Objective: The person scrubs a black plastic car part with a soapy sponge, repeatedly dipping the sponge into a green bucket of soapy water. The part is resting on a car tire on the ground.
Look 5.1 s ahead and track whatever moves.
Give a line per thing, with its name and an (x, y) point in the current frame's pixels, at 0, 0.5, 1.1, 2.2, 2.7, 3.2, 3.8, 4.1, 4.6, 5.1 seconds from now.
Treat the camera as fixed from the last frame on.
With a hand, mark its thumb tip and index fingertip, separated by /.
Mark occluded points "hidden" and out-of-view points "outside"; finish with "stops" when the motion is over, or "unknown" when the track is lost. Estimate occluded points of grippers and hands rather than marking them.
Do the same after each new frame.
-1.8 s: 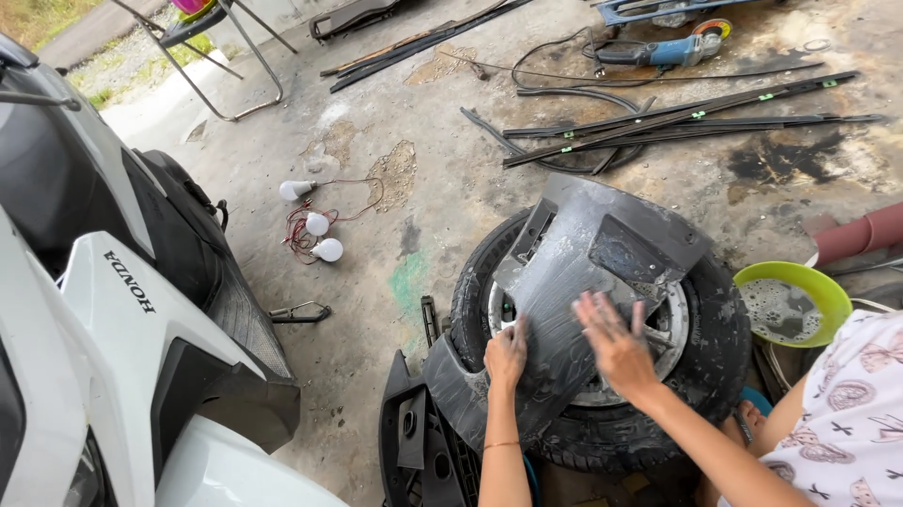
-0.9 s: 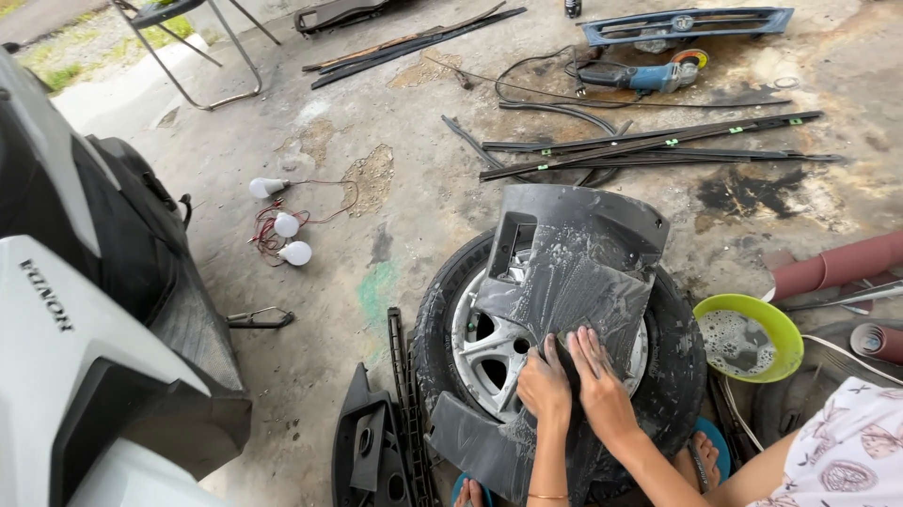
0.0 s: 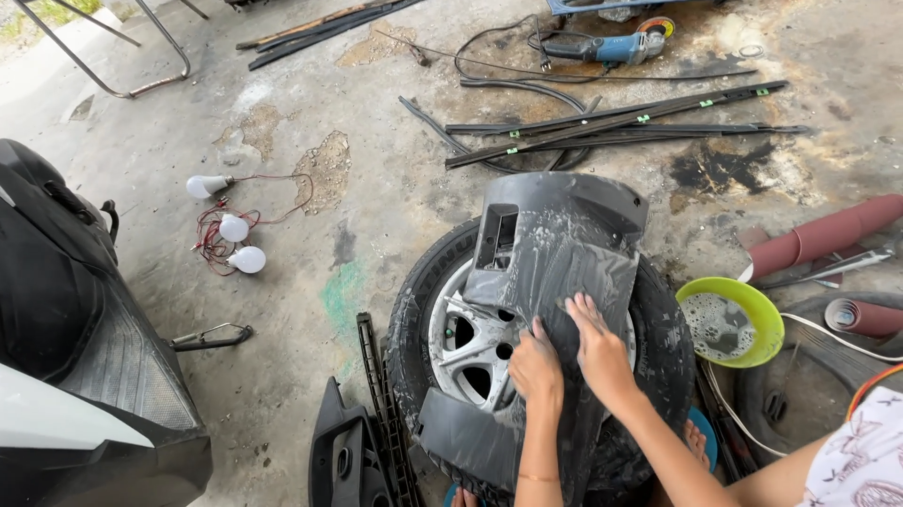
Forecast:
yellow and gray sponge: (576, 306) (587, 275) (566, 319) (582, 254) (584, 254) (581, 261) (574, 268) (563, 314) (580, 263) (592, 246)
left hand: (539, 323)/(535, 344) (542, 315)/(540, 335) (537, 314)/(544, 338) (541, 317)/(542, 332) (542, 317)/(543, 332) (546, 316)/(546, 333) stops
right hand: (582, 332)/(566, 300) (591, 304)/(575, 266) (593, 349)/(557, 312) (582, 279)/(564, 250) (585, 277)/(565, 251) (583, 291)/(565, 263) (579, 298)/(557, 270) (577, 346)/(552, 316) (585, 295)/(566, 268) (597, 265)/(578, 243)

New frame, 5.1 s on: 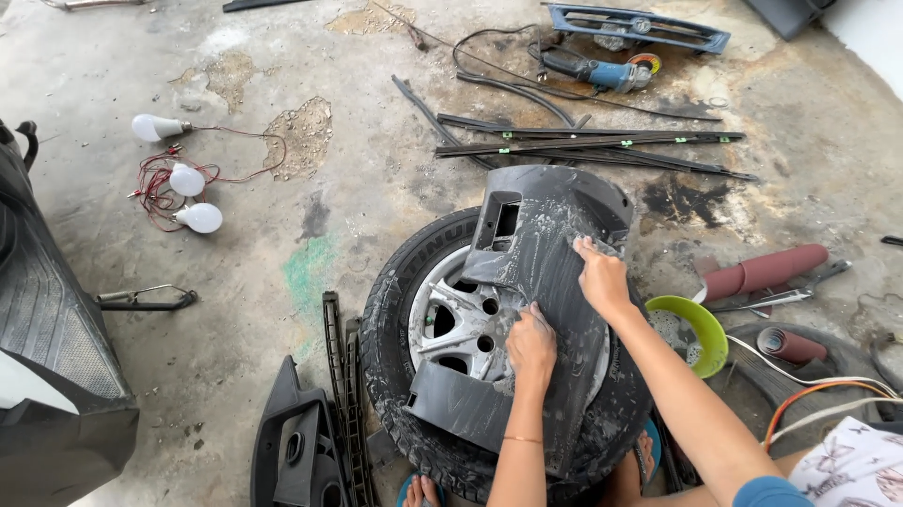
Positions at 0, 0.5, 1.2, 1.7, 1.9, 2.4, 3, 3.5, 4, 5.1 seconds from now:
yellow and gray sponge: (588, 248) (592, 279) (582, 272) (572, 274) (573, 267) (579, 237) (584, 240) (592, 239) (605, 223) (604, 298)
left hand: (535, 307)/(533, 324) (537, 304)/(534, 322) (535, 301)/(535, 320) (540, 306)/(539, 321) (540, 307)/(539, 323) (540, 300)/(538, 317) (539, 304)/(534, 319) (533, 301)/(532, 312) (541, 307)/(546, 323) (549, 302)/(536, 293)
right hand: (589, 266)/(575, 243) (602, 317)/(573, 275) (599, 306)/(574, 265) (579, 309)/(561, 269) (579, 302)/(565, 263) (586, 266)/(575, 242) (612, 267)/(573, 239) (595, 257)/(582, 236) (614, 248)/(603, 214) (620, 317)/(593, 298)

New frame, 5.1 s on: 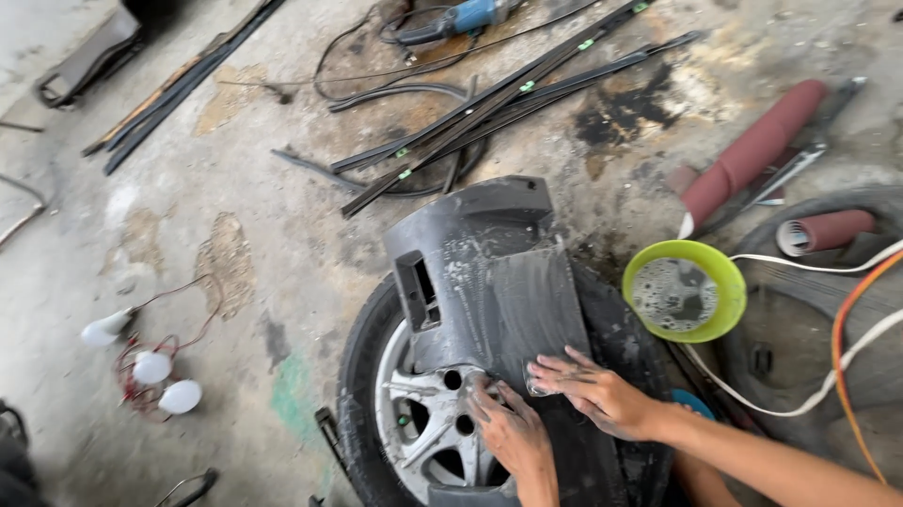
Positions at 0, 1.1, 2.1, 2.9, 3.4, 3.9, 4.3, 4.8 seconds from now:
yellow and gray sponge: (545, 377) (702, 288) (563, 239) (525, 287) (532, 264) (533, 260) (544, 320) (537, 327)
dark gray scouring pad: hidden (670, 287) (521, 291) (525, 376) (525, 376) (529, 375) (509, 334) (492, 324)
left hand: (499, 385)/(483, 379) (661, 310)/(658, 300) (514, 321)/(518, 297) (492, 397)/(525, 358) (504, 398)/(524, 365) (518, 393)/(535, 367) (501, 355)/(515, 328) (486, 339)/(492, 314)
right hand: (569, 401)/(534, 380) (698, 286)/(707, 277) (581, 264)/(571, 248) (548, 306)/(518, 281) (551, 288)/(523, 259) (547, 280)/(522, 260) (563, 337)/(534, 318) (558, 340)/(529, 327)

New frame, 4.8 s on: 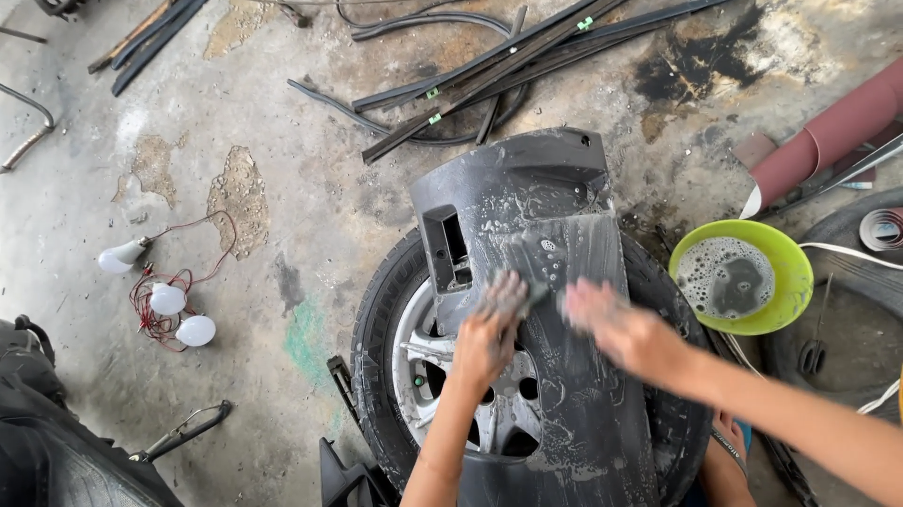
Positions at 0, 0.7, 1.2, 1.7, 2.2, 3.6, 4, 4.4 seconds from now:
yellow and gray sponge: (576, 303) (571, 231) (594, 232) (605, 249) (590, 281) (571, 366) (568, 278) (568, 356)
dark gray scouring pad: (523, 294) (546, 350) (565, 345) (556, 312) (530, 300) (497, 263) (519, 317) (654, 257)
left hand: (514, 309)/(525, 284) (540, 366)/(558, 340) (576, 355)/(589, 335) (575, 325)/(587, 301) (541, 313)/(550, 291) (506, 284)/(502, 255) (529, 341)/(531, 308) (673, 275)/(679, 254)
right hand: (597, 320)/(568, 303) (593, 254)/(563, 222) (608, 262)/(590, 225) (613, 278)/(592, 245) (606, 307)/(581, 278) (586, 389)/(558, 367) (590, 299)/(555, 266) (593, 397)/(589, 388)

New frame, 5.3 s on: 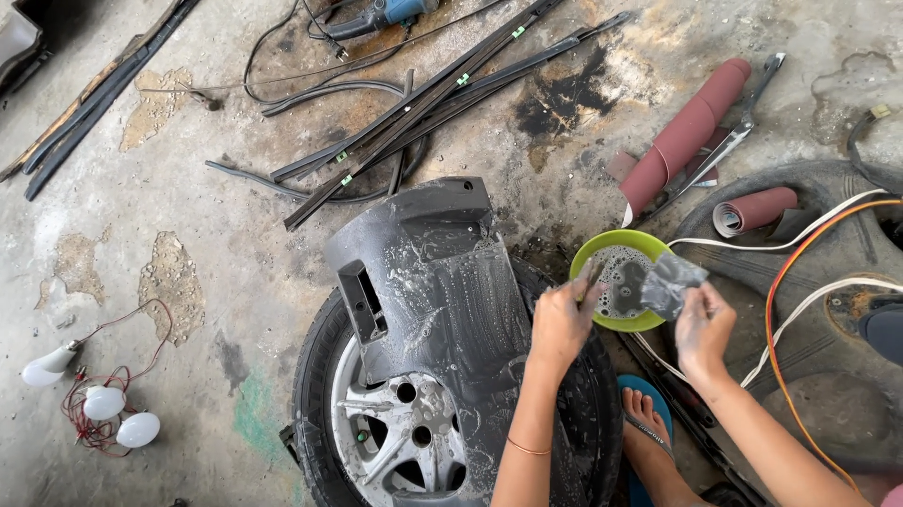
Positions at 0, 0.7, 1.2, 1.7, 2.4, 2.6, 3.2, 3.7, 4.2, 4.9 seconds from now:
black plastic car panel: (460, 345) (461, 346) (477, 360) (479, 361) (481, 354) (475, 355) (476, 356) (466, 363) stops
yellow and gray sponge: (670, 284) (583, 269) (443, 316) (449, 322) (476, 402) (447, 332) (454, 335) (475, 399) (485, 406) (457, 336)
left hand: (601, 290)/(592, 270) (453, 380)/(433, 394) (464, 417)/(473, 409) (471, 422)/(490, 440) (470, 409)/(491, 424) (467, 410)/(488, 429) (472, 422)/(476, 409) (455, 431)/(440, 398) (473, 423)/(468, 400) (456, 433)/(479, 404)
right hand: (684, 290)/(671, 289) (594, 281)/(598, 266) (458, 333)/(433, 319) (471, 341)/(437, 322) (498, 413)/(464, 397) (469, 353)/(433, 332) (482, 350)/(447, 332) (501, 410)/(461, 401) (505, 437)/(473, 429) (485, 350)/(450, 332)

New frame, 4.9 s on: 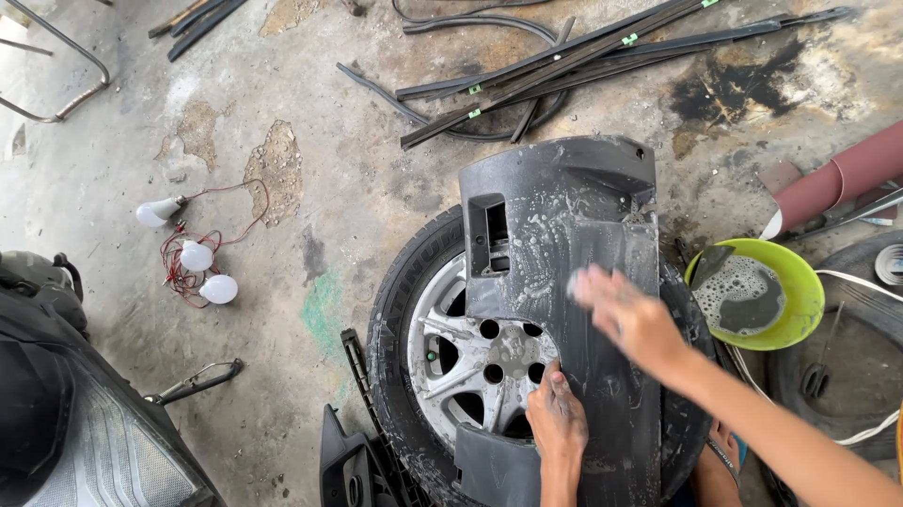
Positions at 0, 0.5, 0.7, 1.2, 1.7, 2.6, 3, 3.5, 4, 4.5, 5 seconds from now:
black plastic car panel: (573, 318) (570, 319) (561, 328) (568, 343) stops
yellow and gray sponge: (583, 286) (592, 210) (592, 233) (604, 264) (573, 343) (586, 354) (576, 348) (582, 291) (554, 384) (564, 355) (584, 279)
left hand: (555, 377)/(567, 363) (559, 342)/(561, 371) (539, 367)/(543, 399) (552, 381)/(552, 411) (543, 372)/(546, 389) (541, 384)/(555, 415) (537, 389)/(543, 428) (538, 401)/(546, 405) (549, 405)/(549, 402) (554, 401)/(533, 369) (542, 402)/(545, 397)
right hand: (604, 310)/(582, 279) (608, 218)/(611, 203) (614, 244)/(614, 227) (613, 291)/(620, 285) (600, 357)/(562, 342) (604, 363)/(574, 355) (598, 355)/(561, 349) (605, 333)/(567, 305) (585, 404)/(544, 385) (587, 361)/(549, 360) (597, 299)/(571, 276)

